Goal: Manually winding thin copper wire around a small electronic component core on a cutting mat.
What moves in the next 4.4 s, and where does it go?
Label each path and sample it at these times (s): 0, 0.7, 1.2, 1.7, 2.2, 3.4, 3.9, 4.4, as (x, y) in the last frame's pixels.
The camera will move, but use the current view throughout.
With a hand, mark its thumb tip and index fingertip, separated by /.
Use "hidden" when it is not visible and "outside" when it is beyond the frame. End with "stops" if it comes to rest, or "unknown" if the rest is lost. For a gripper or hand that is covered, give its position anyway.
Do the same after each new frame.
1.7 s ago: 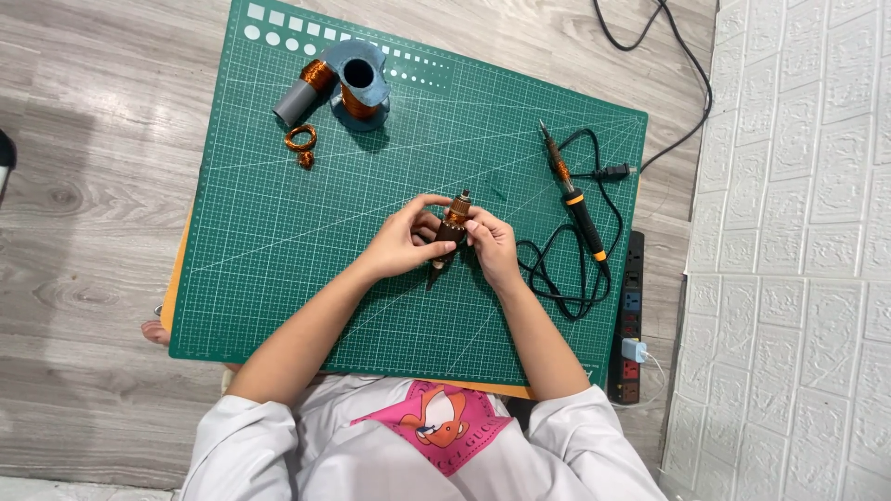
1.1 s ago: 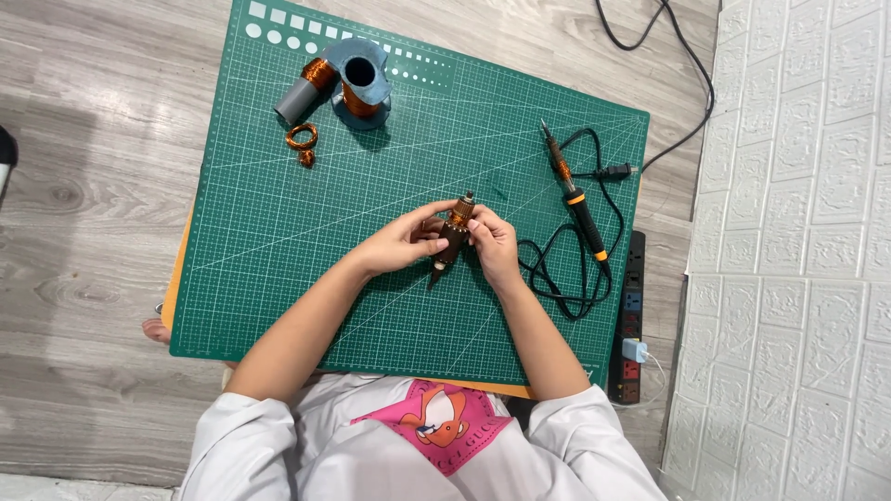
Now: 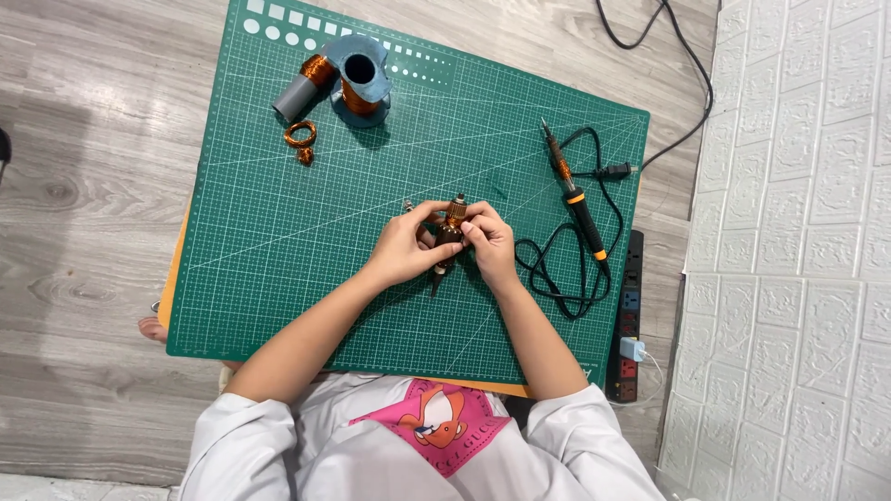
copper-wound motor armature: (448, 238) (449, 242) (447, 240) (447, 237) (424, 221) (439, 230) stops
left hand: (457, 250)/(449, 206) (450, 230)/(460, 204) (447, 225)/(463, 204) (443, 227)/(450, 207) (424, 206)/(427, 187) (448, 229)/(447, 205) (450, 235)/(450, 212) (451, 233)/(453, 214)
right hand: (463, 222)/(467, 247) (462, 228)/(466, 251) (456, 231)/(460, 253) (455, 233)/(460, 253) (447, 236)/(450, 247) (468, 235)/(459, 230) (464, 229)/(459, 227) (461, 233)/(458, 218)

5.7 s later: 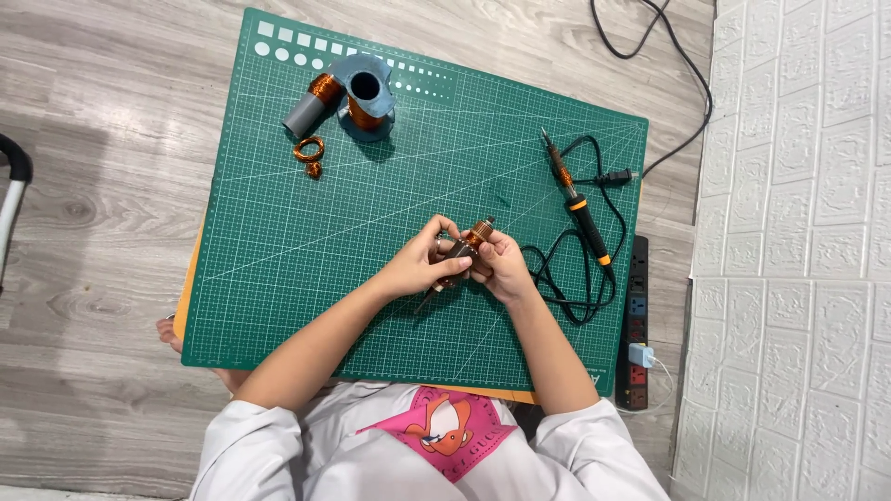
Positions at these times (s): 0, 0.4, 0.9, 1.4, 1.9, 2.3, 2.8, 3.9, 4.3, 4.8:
left hand: (465, 260)/(455, 237) (469, 272)/(454, 241) (467, 266)/(450, 238) (460, 258)/(451, 231) (466, 252)/(455, 222) (468, 254)/(455, 228) (472, 263)/(464, 244) (468, 253)/(472, 264) (473, 263)/(476, 266) (482, 275)/(473, 246)
right hand: (482, 241)/(466, 232) (467, 248)/(469, 234) (469, 235)/(476, 233) (474, 234)/(478, 228) (479, 233)/(486, 228) (479, 233)/(485, 226) (479, 236)/(481, 226) (482, 247)/(479, 229) (482, 242)/(483, 233) (484, 233)/(493, 237)

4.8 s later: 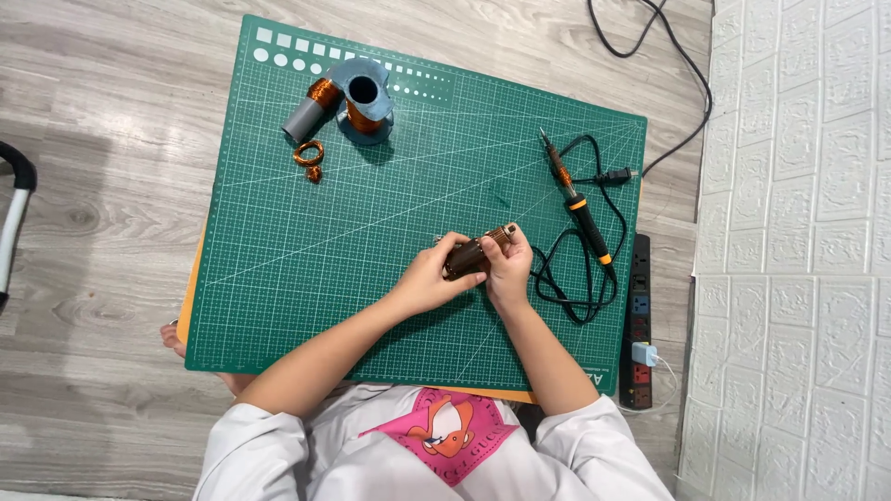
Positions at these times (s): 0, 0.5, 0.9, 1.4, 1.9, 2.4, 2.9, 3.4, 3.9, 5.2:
left hand: (481, 277)/(472, 247) (471, 264)/(471, 249) (467, 262)/(478, 256) (468, 255)/(479, 266) (477, 262)/(471, 240) (469, 257)/(473, 243) (465, 262)/(478, 259) (462, 259)/(476, 267) (462, 254)/(473, 268) (464, 259)/(468, 273)
right hand: (482, 234)/(491, 238) (482, 245)/(490, 240) (486, 253)/(491, 244) (491, 247)/(486, 237) (480, 232)/(486, 233) (485, 237)/(486, 234) (493, 254)/(479, 238) (495, 256)/(479, 242) (494, 254)/(478, 241) (487, 260)/(474, 242)

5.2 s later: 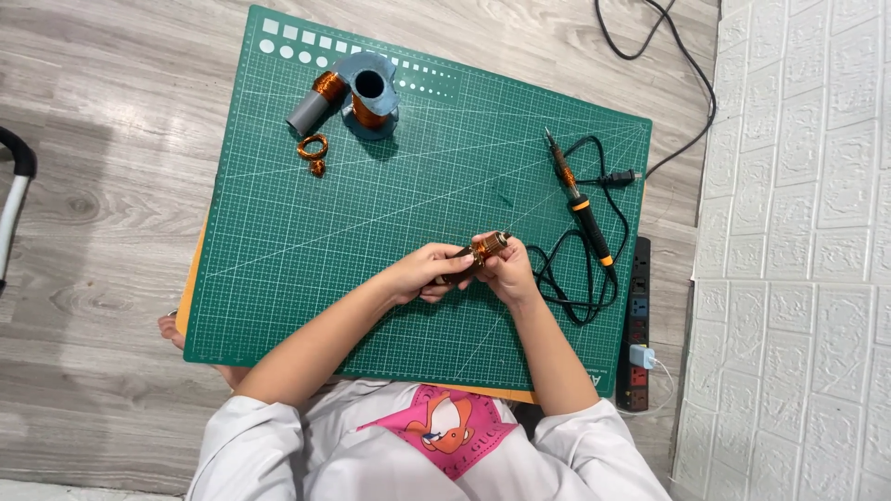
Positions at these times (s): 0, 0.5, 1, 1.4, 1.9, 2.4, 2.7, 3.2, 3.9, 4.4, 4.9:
left hand: (467, 258)/(471, 272) (464, 246)/(475, 268) (473, 258)/(468, 248) (468, 250)/(470, 250) (466, 247)/(473, 256) (460, 240)/(478, 254) (459, 241)/(475, 259) (461, 241)/(474, 273) (471, 251)/(466, 235) (481, 277)/(467, 244) (471, 272)/(462, 246)
right hand: (489, 259)/(477, 241) (491, 256)/(483, 242) (489, 240)/(488, 235) (490, 241)/(492, 236) (493, 250)/(481, 236) (494, 244)/(476, 233) (492, 246)/(475, 233) (493, 254)/(476, 240) (483, 238)/(475, 226) (475, 245)/(479, 240) (472, 246)/(479, 245)

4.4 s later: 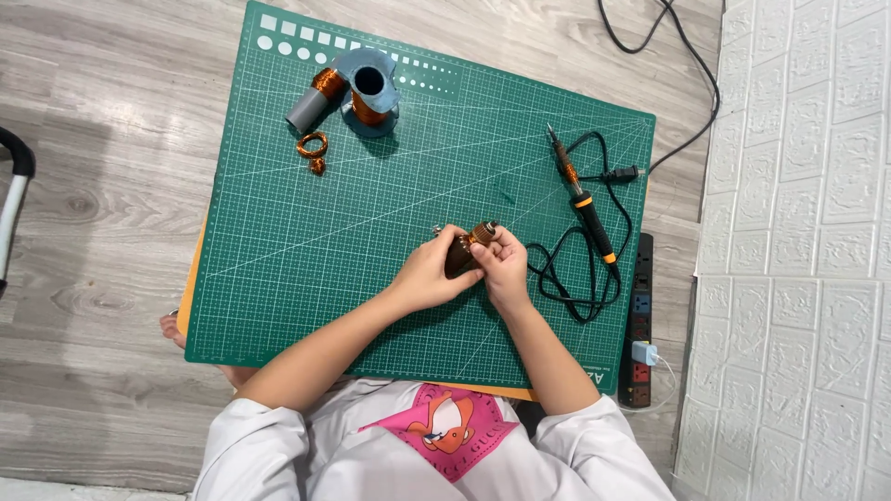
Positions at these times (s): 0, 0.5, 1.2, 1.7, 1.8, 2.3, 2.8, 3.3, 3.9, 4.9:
copper-wound motor armature: (461, 252) (460, 250) (456, 250) (471, 264) (471, 264) (465, 270) (462, 272) (461, 256) (459, 240) (446, 234)
left hand: (481, 274)/(468, 241) (472, 269)/(463, 243) (468, 261)/(466, 237) (468, 254)/(480, 258) (468, 253)/(481, 262) (456, 253)/(471, 276) (450, 254)/(472, 281) (458, 234)/(475, 255) (467, 254)/(471, 216) (461, 245)/(461, 216)
right hand: (476, 242)/(480, 237) (473, 242)/(479, 241) (475, 234)/(482, 241) (482, 226)/(496, 243) (483, 228)/(497, 245) (478, 234)/(480, 238) (478, 234)/(467, 246) (473, 227)/(477, 232) (461, 226)/(471, 225) (470, 227)/(469, 226)

